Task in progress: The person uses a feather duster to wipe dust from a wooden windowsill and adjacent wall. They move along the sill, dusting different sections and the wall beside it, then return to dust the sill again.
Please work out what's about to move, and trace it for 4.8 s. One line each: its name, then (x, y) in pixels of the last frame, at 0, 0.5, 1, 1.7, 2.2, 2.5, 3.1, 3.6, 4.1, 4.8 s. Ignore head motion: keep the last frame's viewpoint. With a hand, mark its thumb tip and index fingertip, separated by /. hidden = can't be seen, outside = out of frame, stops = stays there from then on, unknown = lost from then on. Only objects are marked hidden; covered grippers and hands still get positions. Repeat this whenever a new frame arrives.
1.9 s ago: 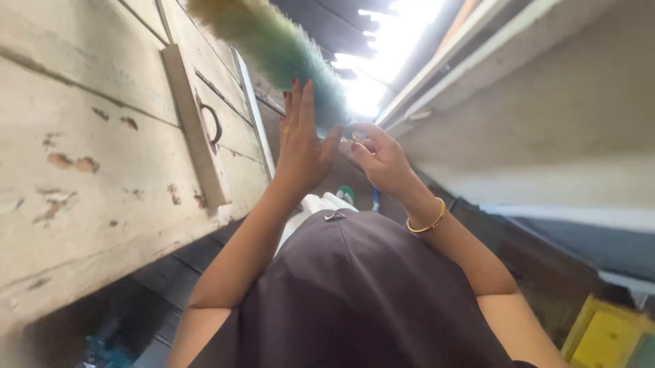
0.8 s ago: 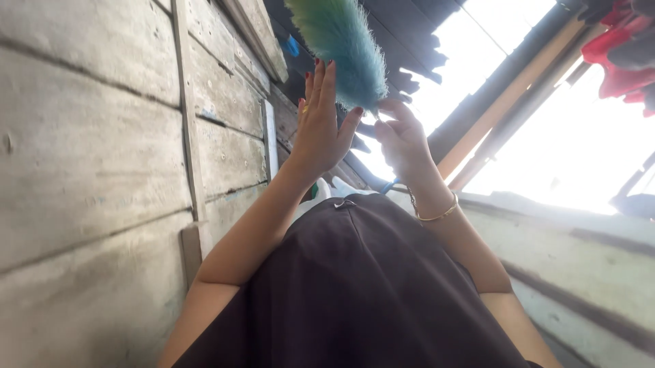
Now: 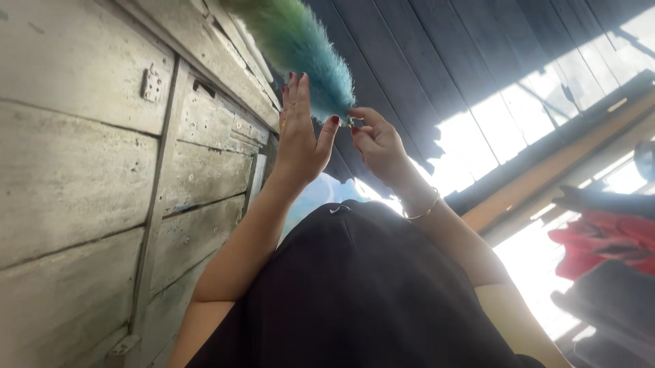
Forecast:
multicolored feather duster: (307, 53) outside outside outside outside outside outside outside outside outside
left hand: (335, 117)/(305, 75) outside outside outside outside outside outside outside outside outside
right hand: (358, 132)/(345, 116) (338, 24)/(323, 13) outside outside outside outside outside outside outside outside

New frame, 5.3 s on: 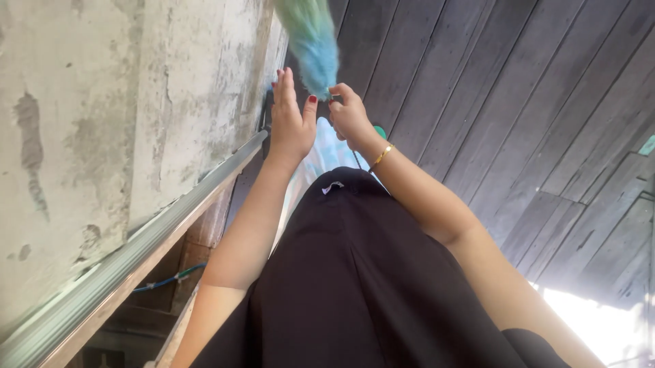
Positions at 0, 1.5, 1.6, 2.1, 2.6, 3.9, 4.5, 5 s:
multicolored feather duster: (312, 43) (339, 48) (328, 53) (311, 45) (401, 7) (410, 14) (474, 40) (386, 89)
left hand: (313, 97)/(288, 70) (330, 109)/(306, 86) (328, 109)/(306, 86) (323, 104)/(301, 77) (389, 111)/(349, 79) (553, 52)/(462, 57) (566, 113)/(481, 145) (533, 79)/(436, 122)
right hand: (334, 102)/(328, 92) (353, 89)/(347, 76) (348, 105)/(340, 90) (335, 108)/(329, 91) (416, 87)/(413, 71) (531, 68)/(517, 63) (590, 10)/(568, 18) outside/(502, 2)

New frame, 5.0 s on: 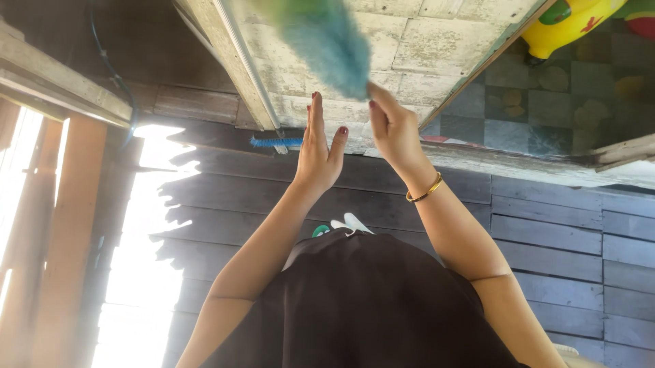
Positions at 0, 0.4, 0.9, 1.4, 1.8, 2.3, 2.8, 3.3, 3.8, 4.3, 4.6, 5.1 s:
multicolored feather duster: (327, 43) (346, 34) (424, 48) (408, 46) (389, 54) (395, 89) (391, 78) (366, 92) (370, 113) (360, 105) (369, 100) (407, 75)
left hand: (344, 128)/(319, 95) (362, 120)/(329, 95) (414, 135)/(376, 121) (413, 118)/(376, 105) (413, 105)/(379, 94) (446, 109)/(415, 106) (416, 116)/(388, 118) (399, 114)/(372, 115) (394, 121)/(368, 123) (388, 123)/(365, 125) (388, 120)/(364, 122) (405, 111)/(380, 112)
right hand: (380, 104)/(363, 87) (395, 82)/(381, 64) (454, 62)/(440, 48) (439, 59)/(422, 47) (437, 73)/(419, 64) (443, 88)/(428, 88) (424, 82)/(413, 85) (406, 102)/(396, 101) (402, 115)/(396, 117) (396, 108)/(386, 111) (404, 104)/(394, 105) (434, 82)/(427, 82)

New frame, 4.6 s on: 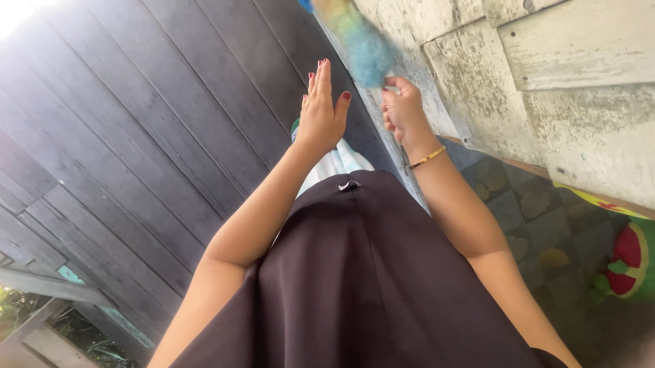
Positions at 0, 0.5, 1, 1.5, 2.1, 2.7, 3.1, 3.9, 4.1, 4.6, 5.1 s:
multicolored feather duster: (362, 45) (414, 74) (444, 126) (508, 187) (538, 181) (515, 124) outside (464, 79) (477, 129) (448, 209) (436, 222)
left hand: (344, 93)/(325, 63) (363, 109)/(342, 76) (429, 176)/(413, 134) (461, 228)/(447, 186) (488, 254)/(475, 210) (454, 219)/(438, 168) (398, 120)/(377, 41) (455, 176)/(453, 108) (444, 204)/(443, 150) (417, 215)/(412, 179) (428, 248)/(431, 201)
right hand: (387, 96)/(379, 84) (427, 117)/(422, 107) (465, 184)/(457, 167) (520, 234)/(514, 224) (536, 237)/(532, 224) (518, 196)/(520, 179) (473, 95)/(478, 64) (496, 176)/(484, 170) (495, 203)/(486, 192) (473, 237)/(466, 221) (447, 279)/(444, 262)

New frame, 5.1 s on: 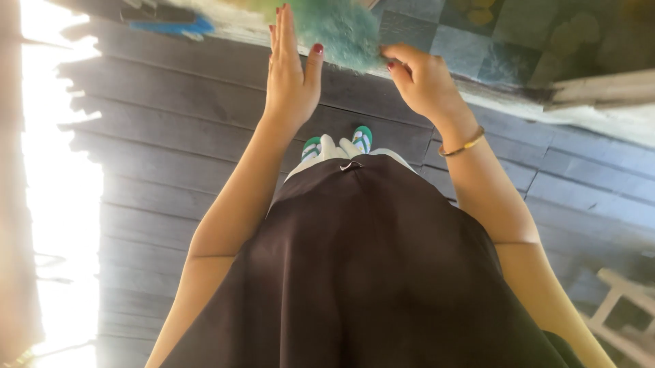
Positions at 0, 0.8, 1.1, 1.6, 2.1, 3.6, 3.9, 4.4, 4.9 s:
multicolored feather duster: (330, 29) (559, 156) outside outside outside outside outside outside outside
left hand: (318, 44)/(287, 8) (532, 174)/(540, 129) (626, 230)/(638, 189) outside outside outside outside outside outside
right hand: (396, 66)/(383, 57) (554, 232)/(551, 217) (630, 280)/(626, 265) outside outside outside outside outside outside

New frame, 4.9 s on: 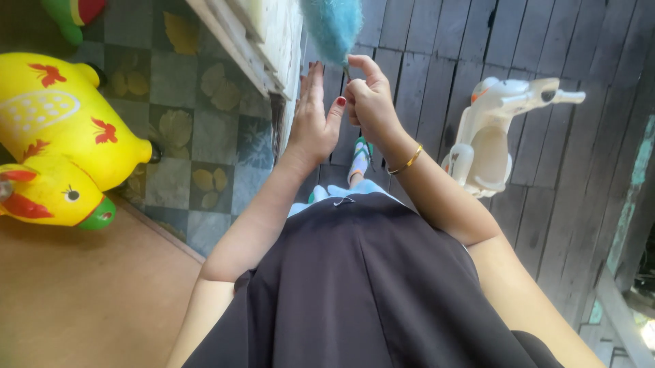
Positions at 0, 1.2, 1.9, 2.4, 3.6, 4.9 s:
multicolored feather duster: (332, 27) outside outside outside outside outside
left hand: (340, 99)/(318, 65) outside outside outside outside outside
right hand: (353, 89)/(345, 62) outside outside outside outside outside

